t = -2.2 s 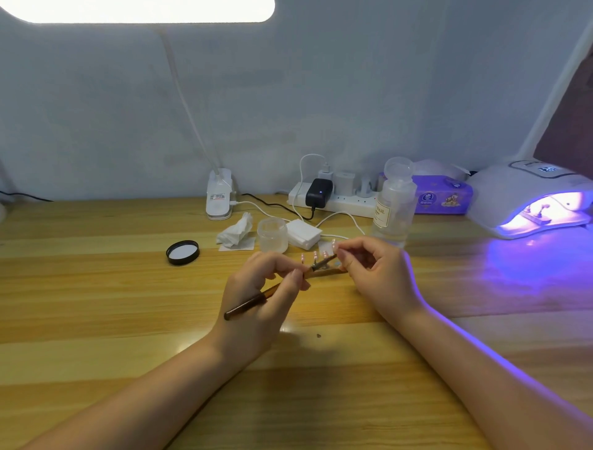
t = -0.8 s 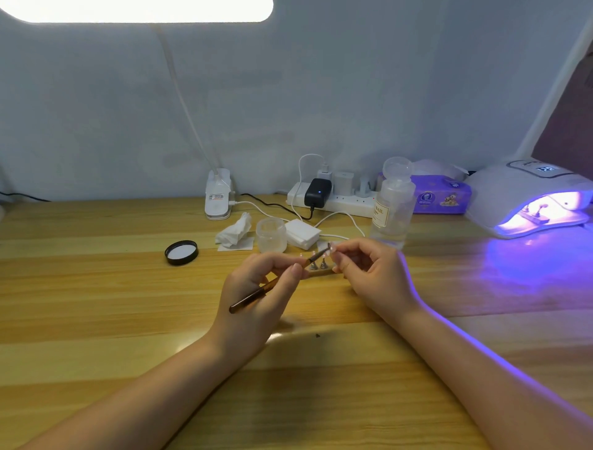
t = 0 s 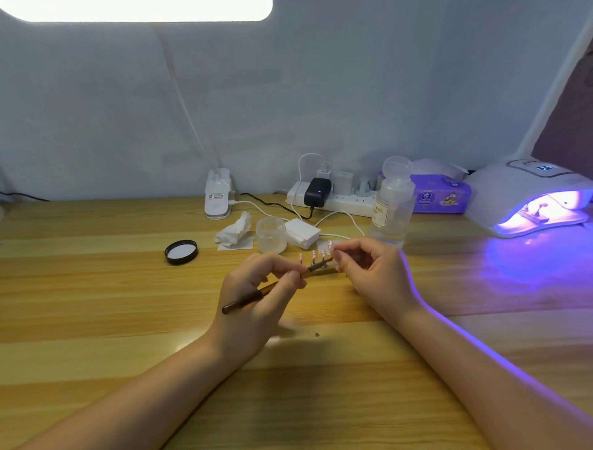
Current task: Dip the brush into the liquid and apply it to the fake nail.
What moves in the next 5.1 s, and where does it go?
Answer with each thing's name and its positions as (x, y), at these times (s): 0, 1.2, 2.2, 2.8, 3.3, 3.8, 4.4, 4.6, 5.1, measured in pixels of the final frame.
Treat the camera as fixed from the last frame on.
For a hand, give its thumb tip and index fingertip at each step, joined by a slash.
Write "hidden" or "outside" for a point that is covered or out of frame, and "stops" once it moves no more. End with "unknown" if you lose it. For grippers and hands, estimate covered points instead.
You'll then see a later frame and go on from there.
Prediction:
left hand: (298, 270)/(308, 268) (309, 273)/(313, 255) (295, 265)/(304, 257) (305, 268)/(309, 254) (309, 270)/(311, 256) (302, 269)/(312, 262) (294, 265)/(303, 254) (303, 270)/(309, 264) (301, 271)/(310, 265)

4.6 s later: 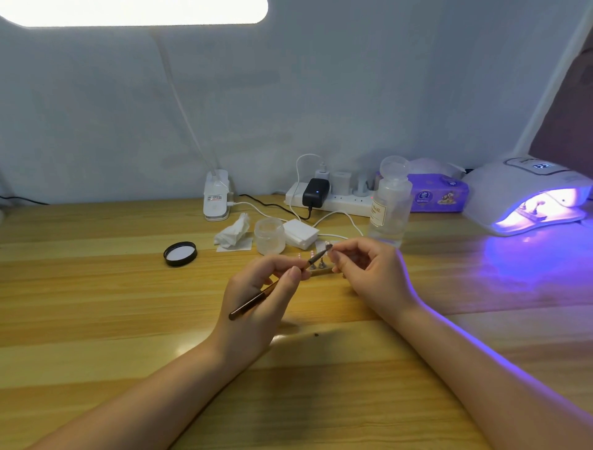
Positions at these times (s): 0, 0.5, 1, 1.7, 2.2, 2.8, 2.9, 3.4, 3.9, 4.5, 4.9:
left hand: (301, 270)/(307, 264) (299, 271)/(308, 265) (291, 266)/(303, 261) (295, 265)/(304, 259) (300, 268)/(308, 258) (292, 266)/(303, 258) (293, 269)/(304, 264) (289, 263)/(300, 253) (286, 269)/(300, 265) (299, 266)/(306, 252) (295, 270)/(308, 262)

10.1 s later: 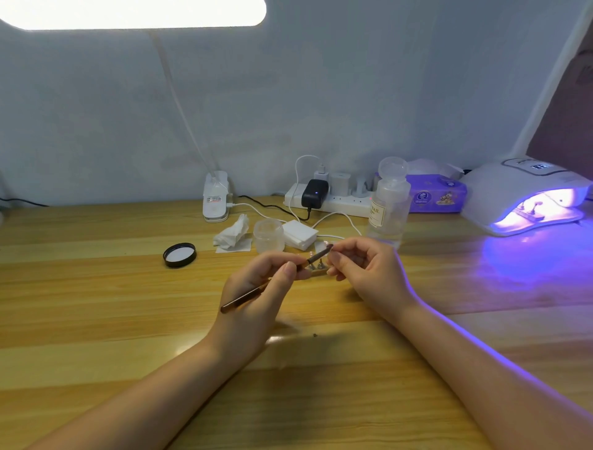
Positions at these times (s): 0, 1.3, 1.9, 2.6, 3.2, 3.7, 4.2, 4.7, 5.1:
brown nail brush: (273, 280) (272, 279) (275, 280) (276, 287) (271, 277) (286, 268) stops
left hand: (292, 268)/(305, 261) (289, 267)/(302, 260) (295, 267)/(305, 252) (299, 273)/(309, 264) (291, 263)/(300, 258) (311, 285)/(304, 253) stops
right hand: (331, 257)/(327, 250) (330, 257)/(327, 251) (329, 255)/(325, 247) (333, 254)/(328, 246) (332, 255)/(332, 247) (332, 249)/(331, 249) (336, 250)/(339, 259) (331, 257)/(336, 264) (321, 260)/(321, 261)

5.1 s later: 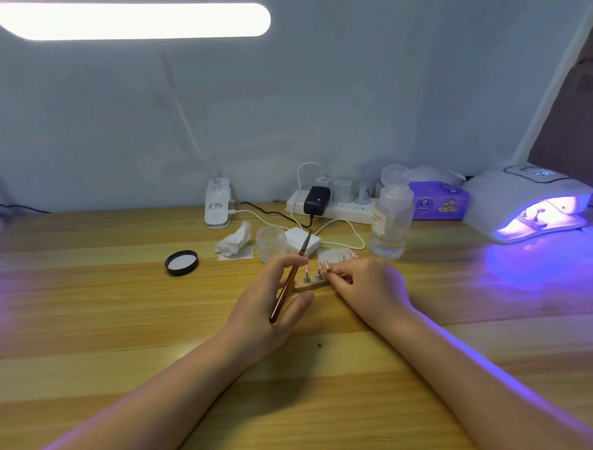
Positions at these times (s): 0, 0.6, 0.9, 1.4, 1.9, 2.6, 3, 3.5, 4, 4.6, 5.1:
brown nail brush: (291, 277) (240, 230) (245, 206) (262, 218) (244, 202) (264, 234) (279, 281) (275, 293) (275, 291) (269, 279) (276, 293)
left hand: (314, 297)/(310, 262) (256, 222)/(267, 220) (248, 202)/(250, 214) (267, 216)/(264, 230) (249, 201)/(256, 209) (283, 226)/(290, 225) (295, 271)/(304, 262) (290, 280)/(300, 279) (289, 276)/(302, 273) (283, 266)/(294, 268) (292, 282)/(304, 275)
right hand: (324, 268)/(324, 269) (332, 275)/(330, 272) (326, 275)/(325, 277) (324, 274)/(323, 277) (326, 274)/(324, 277) (331, 263)/(330, 261) (331, 264)/(327, 254) (333, 264)/(328, 255) (334, 264)/(329, 256) (330, 267)/(326, 262) (335, 265)/(328, 254)

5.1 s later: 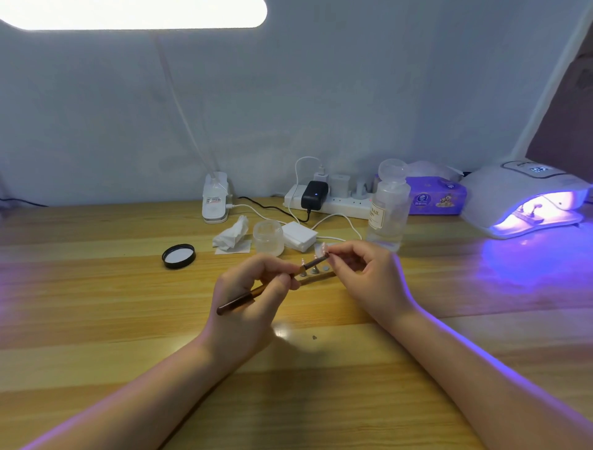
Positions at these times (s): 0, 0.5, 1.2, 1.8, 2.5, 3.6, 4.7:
left hand: (287, 274)/(300, 268) (289, 274)/(301, 266) (292, 267)/(308, 258) (297, 275)/(306, 255) (291, 274)/(306, 261) (288, 271)/(301, 256) (286, 271)/(301, 259)

